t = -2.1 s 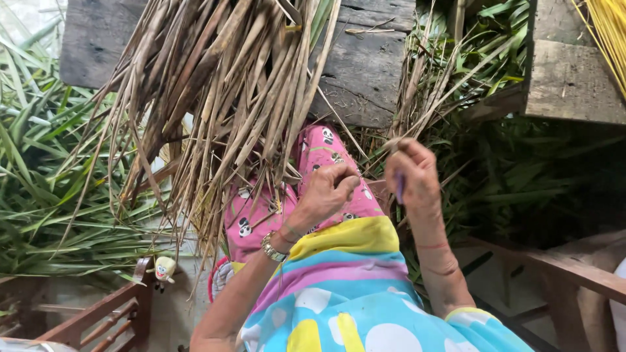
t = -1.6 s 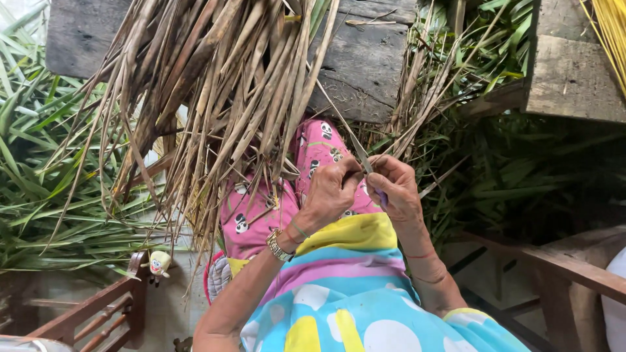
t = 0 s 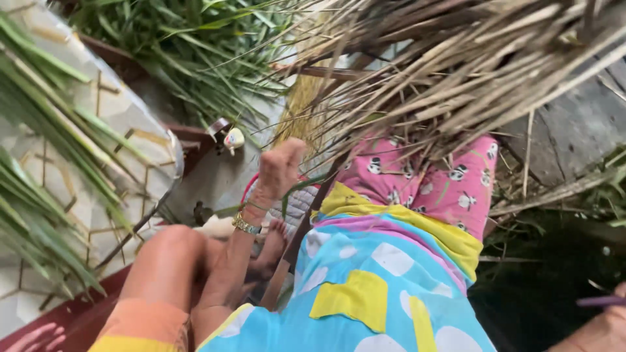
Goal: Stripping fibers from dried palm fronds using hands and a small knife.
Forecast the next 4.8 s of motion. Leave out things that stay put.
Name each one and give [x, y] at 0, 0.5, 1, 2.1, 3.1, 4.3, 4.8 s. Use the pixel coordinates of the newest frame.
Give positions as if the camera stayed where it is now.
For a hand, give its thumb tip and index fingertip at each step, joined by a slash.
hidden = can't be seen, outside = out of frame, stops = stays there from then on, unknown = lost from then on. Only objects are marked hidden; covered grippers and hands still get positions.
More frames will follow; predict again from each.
small knife with purple handle: hidden [572, 263] [558, 285] [523, 242] [532, 199] [522, 145] [507, 156]
thin palm midrib: [298, 142] [286, 145] [299, 141] [317, 114] hidden hidden hidden
left hand: [301, 148]/[305, 150] [273, 136]/[274, 133] [284, 152]/[279, 147] [295, 135]/[253, 134] [312, 142]/[308, 149] outside unknown

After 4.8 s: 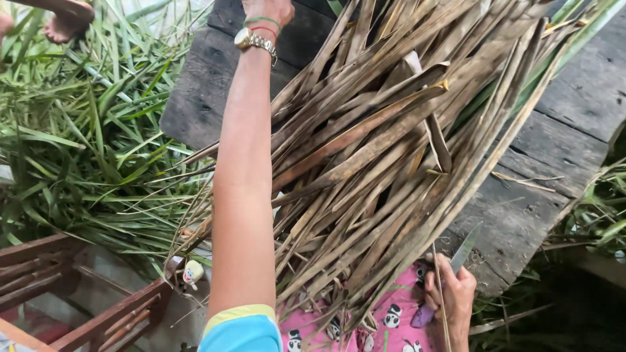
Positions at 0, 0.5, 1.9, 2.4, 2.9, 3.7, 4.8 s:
small knife with purple handle: [445, 276] [439, 268] [442, 265] [445, 269] [472, 301] outside outside
long dried palm leaflet: hidden [267, 11] [229, 30] [185, 10] outside outside [624, 346]
right hand: [441, 256]/[427, 259] [434, 249]/[420, 250] [436, 246]/[422, 248] [443, 248]/[427, 249] [486, 291]/[456, 272] outside outside

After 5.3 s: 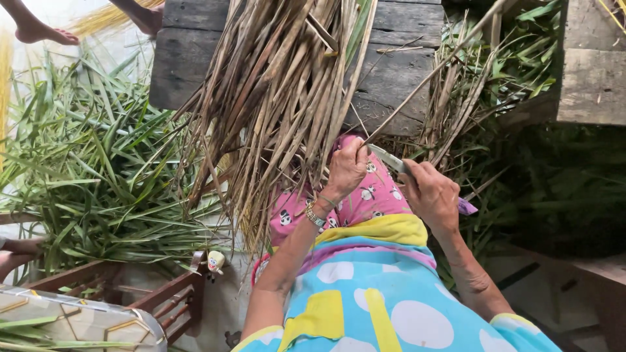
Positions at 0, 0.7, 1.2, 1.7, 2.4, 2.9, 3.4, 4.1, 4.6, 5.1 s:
small knife with purple handle: [421, 178] [423, 180] [428, 180] [427, 181] [403, 170] [382, 141] [472, 94] [490, 105] [497, 145] [415, 170]
long dried palm leaflet: [430, 78] [434, 77] [436, 82] [435, 86] [397, 84] [380, 81] [418, 101] [405, 112] [309, 84] [437, 114]
left hand: [366, 148]/[368, 153] [367, 151]/[366, 150] [369, 152]/[369, 152] [370, 152]/[370, 152] [354, 146]/[354, 143] [347, 141]/[348, 140] [316, 171]/[317, 179] [278, 162]/[280, 167] [284, 131]/[281, 130] [390, 152]/[392, 148]
right hand: [400, 176]/[401, 161] [403, 176]/[402, 162] [409, 178]/[409, 163] [409, 179]/[408, 164] [387, 162]/[386, 147] [369, 137]/[370, 126] [462, 79]/[469, 77] [486, 90]/[498, 82] [522, 110]/[508, 105] [404, 135]/[404, 143]

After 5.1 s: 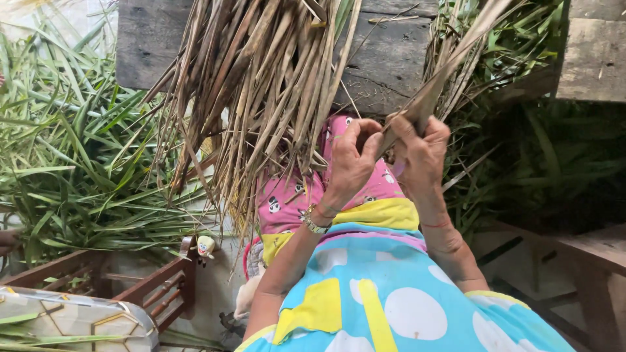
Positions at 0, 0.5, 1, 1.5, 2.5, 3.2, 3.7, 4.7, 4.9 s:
small knife with purple handle: [407, 154] [445, 132] [469, 118] [488, 129] [370, 175] [371, 169] [408, 156] [408, 154] [425, 146]
long dried palm leaflet: [430, 93] [441, 109] [422, 130] [392, 135] [389, 142] [388, 141] [394, 149] [410, 119] [425, 119]
left hand: [380, 135]/[382, 131] [400, 164]/[406, 175] [387, 196]/[394, 205] [371, 161]/[377, 161] [363, 171]/[367, 172] [368, 164]/[364, 172] [363, 181]/[364, 186] [325, 192]/[328, 199] [312, 192]/[316, 195]
right hand: [395, 117]/[395, 126] [455, 59]/[452, 61] [472, 110]/[465, 105] [469, 121]/[482, 117] [370, 183]/[365, 160] [369, 174]/[370, 161] [410, 124]/[404, 123] [407, 126]/[406, 123] [427, 117]/[424, 117]

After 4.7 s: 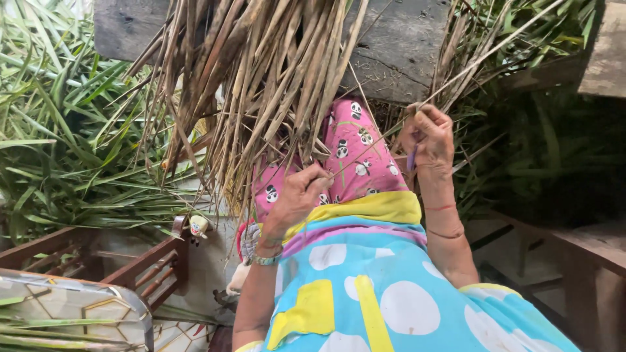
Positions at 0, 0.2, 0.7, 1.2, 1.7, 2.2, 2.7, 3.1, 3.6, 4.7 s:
small knife with purple handle: [414, 143] [433, 135] [411, 144] [397, 152] [424, 144] [461, 131] [447, 160] [405, 151] [414, 147] [387, 169]
long dried palm leaflet: [421, 106] [438, 107] [409, 120] [385, 136] [366, 152] [261, 138] [457, 126] [479, 140] [465, 109] [446, 117]
left hand: [326, 181]/[328, 188] [311, 180]/[316, 184] [359, 162]/[360, 166] [366, 155]/[365, 158] [317, 181]/[324, 187] [251, 131]/[262, 135] [373, 164]/[375, 169] [381, 157]/[385, 163] [363, 150]/[369, 154] [383, 164]/[378, 172]
right hand: [416, 112]/[414, 109] [438, 104]/[435, 103] [409, 123]/[408, 119] [398, 123]/[393, 119] [439, 110]/[432, 107] [475, 117]/[469, 113] [446, 135]/[438, 126] [410, 150]/[412, 139] [413, 138]/[414, 126] [385, 176]/[388, 156]

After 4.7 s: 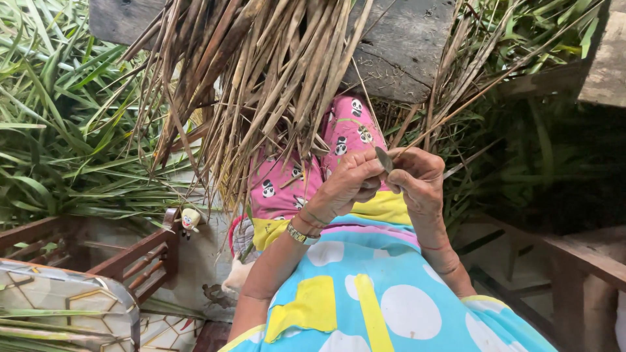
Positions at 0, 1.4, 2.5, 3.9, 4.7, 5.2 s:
small knife with purple handle: [388, 168] [382, 160] [397, 163] [407, 161] [405, 169] [425, 157]
long dried palm leaflet: [450, 117] [441, 110] [408, 125] [381, 148] [391, 149] [270, 226]
left hand: [385, 162]/[380, 170] [373, 161]/[377, 167] [378, 153]/[378, 158] [349, 178]/[354, 178] [368, 171]/[369, 172] [318, 189]/[320, 197]
right hand: [386, 174]/[390, 155] [381, 164]/[381, 153] [395, 147]/[391, 137] [409, 132]/[401, 126] [405, 143]/[398, 134] [429, 128]/[420, 121]

